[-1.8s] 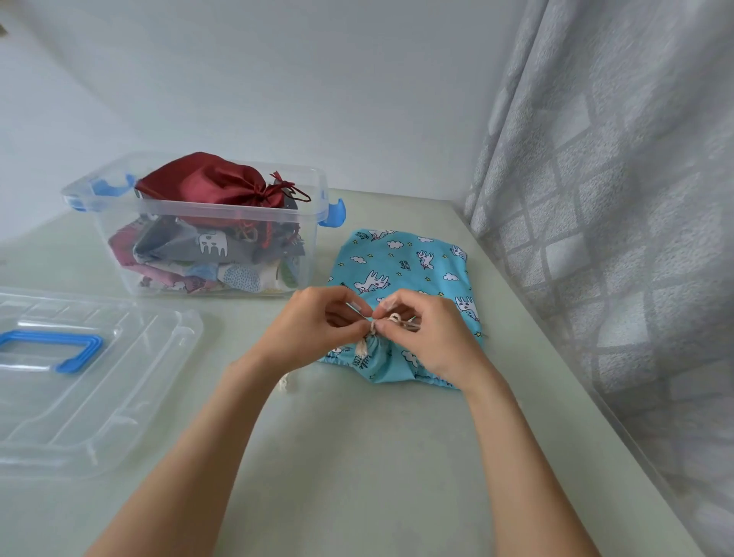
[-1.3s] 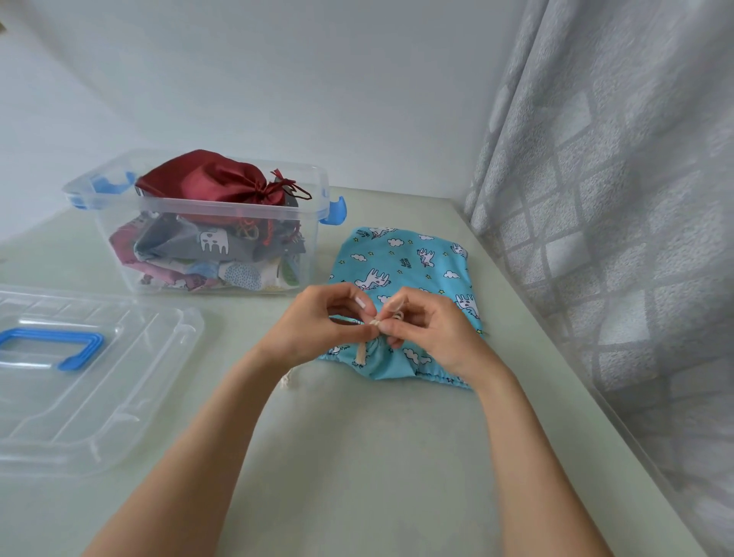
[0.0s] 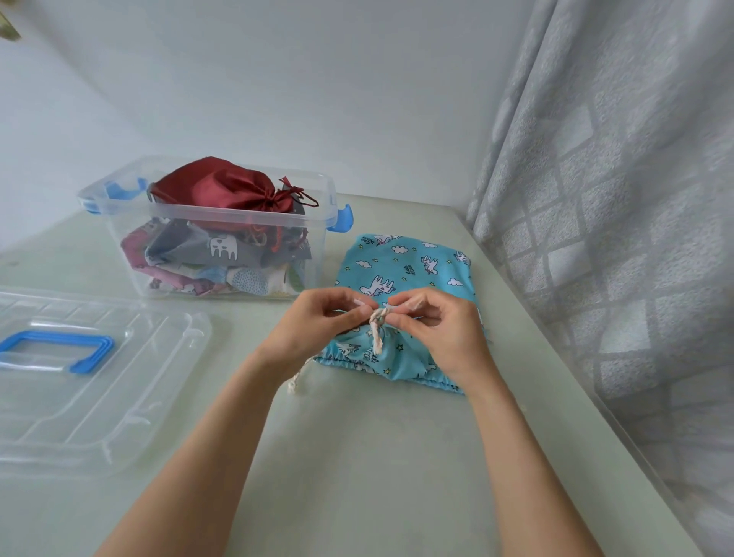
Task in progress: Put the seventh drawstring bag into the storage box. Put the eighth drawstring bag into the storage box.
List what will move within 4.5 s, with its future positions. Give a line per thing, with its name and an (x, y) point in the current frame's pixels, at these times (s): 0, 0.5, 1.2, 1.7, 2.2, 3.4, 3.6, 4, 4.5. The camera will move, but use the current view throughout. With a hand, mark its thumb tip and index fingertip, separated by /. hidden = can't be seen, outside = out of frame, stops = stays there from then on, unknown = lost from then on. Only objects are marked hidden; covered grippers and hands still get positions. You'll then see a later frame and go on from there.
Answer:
small turquoise unicorn drawstring bag: (393, 347) (391, 340) (379, 332) (405, 334) (216, 127) (212, 189) stops
large turquoise unicorn drawstring bag: (408, 281) (408, 281) (408, 281) (408, 281) (408, 281) (408, 281) (408, 281) (407, 318) (406, 311)
left hand: (373, 310)/(377, 311) (357, 300)/(364, 303) (365, 287)/(379, 287) (363, 300)/(370, 290) (143, 113)/(157, 104) (332, 361)/(330, 333) (310, 360)/(315, 347) (306, 355)/(306, 355) (283, 330)/(287, 316)
right hand: (386, 320)/(395, 313) (397, 322)/(403, 329) (391, 355)/(395, 315) (447, 356)/(453, 333) (292, 156)/(281, 142) (462, 366)/(436, 341) (487, 396)/(489, 361) (476, 399)/(487, 397) (477, 380)/(478, 365)

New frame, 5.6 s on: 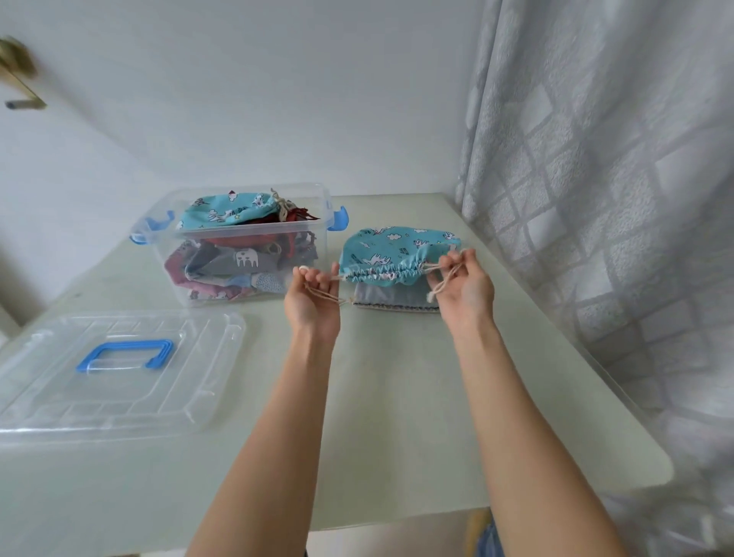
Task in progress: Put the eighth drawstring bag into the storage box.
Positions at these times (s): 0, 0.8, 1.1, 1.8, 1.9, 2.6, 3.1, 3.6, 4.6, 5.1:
large turquoise unicorn drawstring bag: (398, 254) (397, 270) (381, 269) (387, 263) (389, 263) (397, 260) (399, 258) (395, 263) stops
left hand: (302, 267)/(306, 274) (309, 280)/(309, 298) (330, 275)/(325, 287) (374, 206)/(369, 191) (361, 216)/(362, 214) (367, 260)/(376, 282) (369, 287)/(379, 282) (355, 270)/(359, 267) (375, 292)/(364, 298) (361, 312)/(356, 305)
right hand: (465, 248)/(460, 254) (448, 264)/(451, 279) (402, 225)/(380, 235) (382, 257)/(378, 264) (388, 258)/(381, 264) (405, 253)/(403, 251) (392, 282)/(386, 269) (392, 265)/(389, 257) (407, 292)/(405, 286) (390, 299)/(393, 305)

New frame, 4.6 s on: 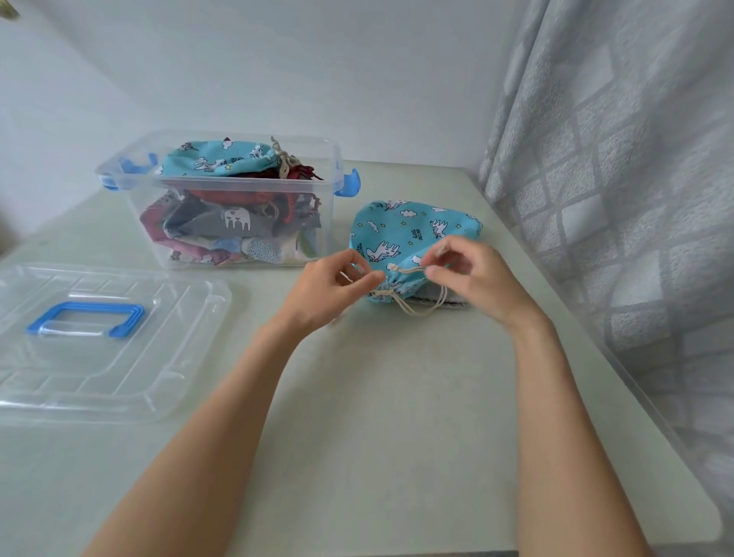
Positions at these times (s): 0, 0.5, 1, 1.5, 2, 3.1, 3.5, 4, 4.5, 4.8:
large turquoise unicorn drawstring bag: (409, 243) (408, 243) (404, 242) (396, 235) (407, 231) (412, 234) (411, 234) (410, 233) (415, 231) (409, 242)
left hand: (384, 274)/(370, 279) (365, 295)/(360, 286) (350, 266)/(344, 275) (364, 251)/(356, 276) (373, 270)/(396, 259) (366, 244)/(358, 244) (367, 266)/(371, 256) (367, 249)/(366, 248) (400, 278)/(395, 255) (386, 276)/(388, 276)
right hand: (422, 278)/(420, 270) (401, 283)/(403, 291) (411, 270)/(430, 287) (430, 217)/(417, 222) (397, 252)/(398, 253) (376, 253)/(376, 269) (384, 243)/(378, 267) (385, 248)/(380, 265) (395, 246)/(390, 257) (404, 249)/(393, 256)

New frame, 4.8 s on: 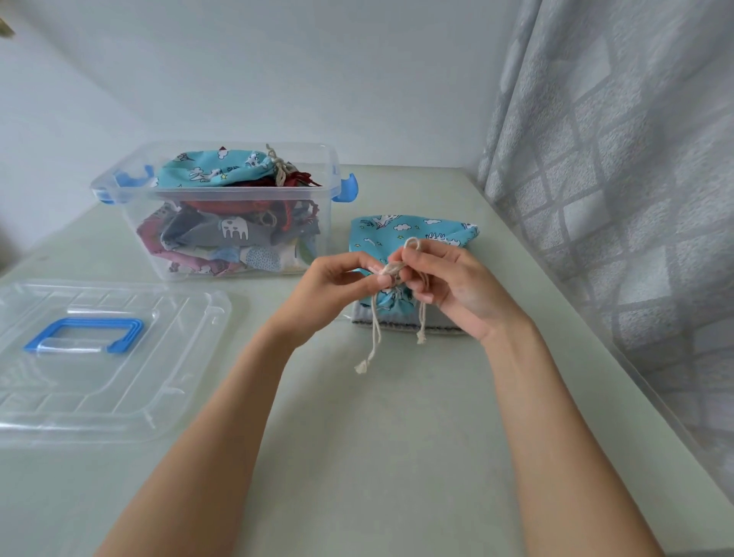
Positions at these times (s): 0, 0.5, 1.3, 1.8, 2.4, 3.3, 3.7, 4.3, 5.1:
large turquoise unicorn drawstring bag: (409, 247) (407, 246) (401, 247) (403, 249) (397, 250) (407, 251) (411, 257) (417, 253) (424, 240)
left hand: (387, 282)/(389, 282) (381, 264)/(374, 279) (374, 255)/(367, 254) (370, 255)/(379, 249) (353, 232)/(352, 239) (356, 243)/(363, 256) (346, 253)/(349, 263) (369, 241)/(367, 248) (388, 245)/(393, 235)
right hand: (405, 255)/(394, 262) (389, 261)/(389, 260) (390, 256)/(398, 257) (386, 268)/(393, 267) (399, 252)/(408, 250) (443, 239)/(457, 245) (446, 260)/(446, 262) (389, 302)/(386, 246) (413, 227)/(425, 214)

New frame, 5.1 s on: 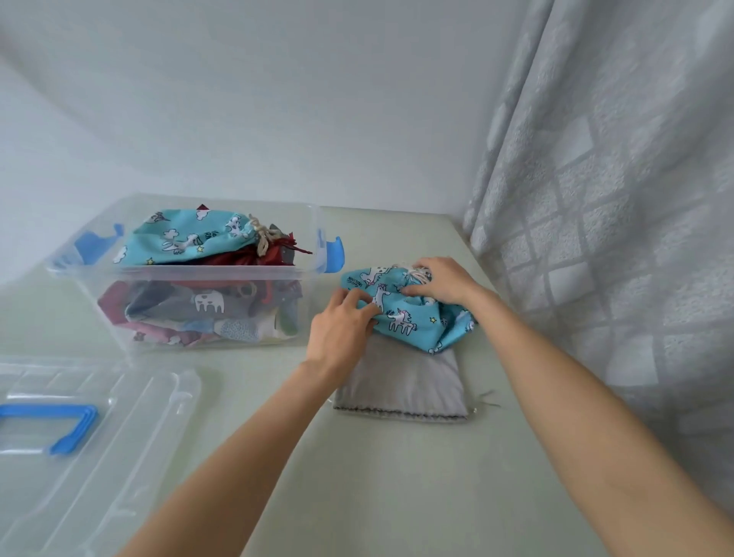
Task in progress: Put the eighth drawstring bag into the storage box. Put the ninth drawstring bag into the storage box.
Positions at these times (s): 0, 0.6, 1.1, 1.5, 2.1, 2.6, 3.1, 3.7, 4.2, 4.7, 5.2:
large turquoise unicorn drawstring bag: (411, 308) (397, 232) (223, 227) (222, 248) (211, 241) stops
light grey drawstring bag: (400, 373) (400, 373) (400, 373) (400, 373) (400, 373) (400, 373) (399, 362) (401, 351) (397, 338) (390, 352) (385, 355)
left hand: (374, 314)/(379, 303) (306, 243)/(313, 230) (151, 220)/(166, 215) (196, 264)/(211, 216) (230, 264)/(245, 257) (316, 392)/(322, 374) (319, 396)/(315, 393) (328, 380)/(325, 380) (286, 339)/(300, 354) (277, 350)/(271, 365) (327, 371)/(320, 378)
right hand: (400, 290)/(412, 274) (392, 173)/(411, 158) (205, 191)/(221, 175) (234, 265)/(231, 221) (301, 255)/(294, 247) (477, 421)/(457, 383) (476, 396)/(475, 405) (481, 373)/(482, 386) (485, 349)/(488, 358) (469, 359)/(477, 372) (426, 380)/(430, 386)

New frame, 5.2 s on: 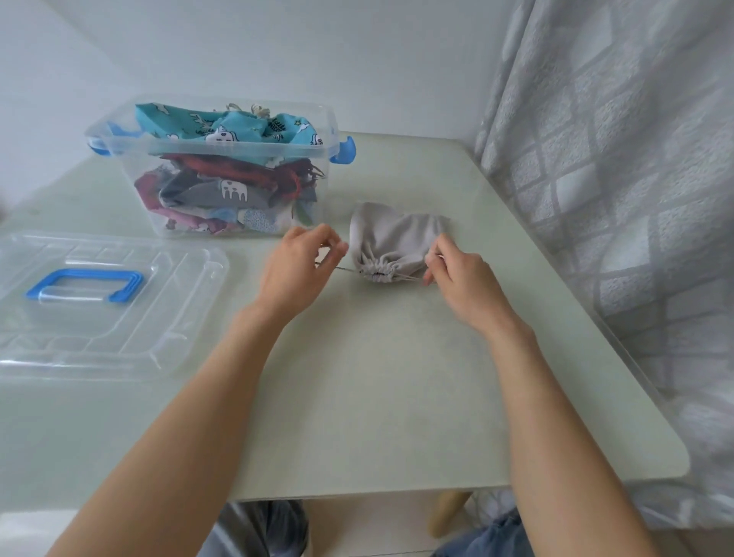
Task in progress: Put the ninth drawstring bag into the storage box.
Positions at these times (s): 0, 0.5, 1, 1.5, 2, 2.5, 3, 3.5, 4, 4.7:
light grey drawstring bag: (393, 241) (395, 240) (378, 239) (383, 225) (384, 232) (388, 249) (382, 244) (386, 254) stops
left hand: (341, 243)/(335, 253) (344, 258)/(340, 261) (284, 214)/(297, 197) (297, 197)/(294, 185) (354, 247)/(367, 229) (374, 271)/(381, 247) (349, 258)/(375, 242) (361, 252)/(363, 238) (303, 210)/(308, 219) (333, 255)/(355, 242)
right hand: (431, 254)/(434, 261) (423, 266)/(429, 269) (401, 231)/(390, 219) (311, 238)/(311, 242) (399, 255)/(393, 254) (397, 231)/(400, 224) (398, 248)/(399, 237) (386, 244)/(395, 232) (458, 238)/(471, 220) (387, 308)/(405, 290)

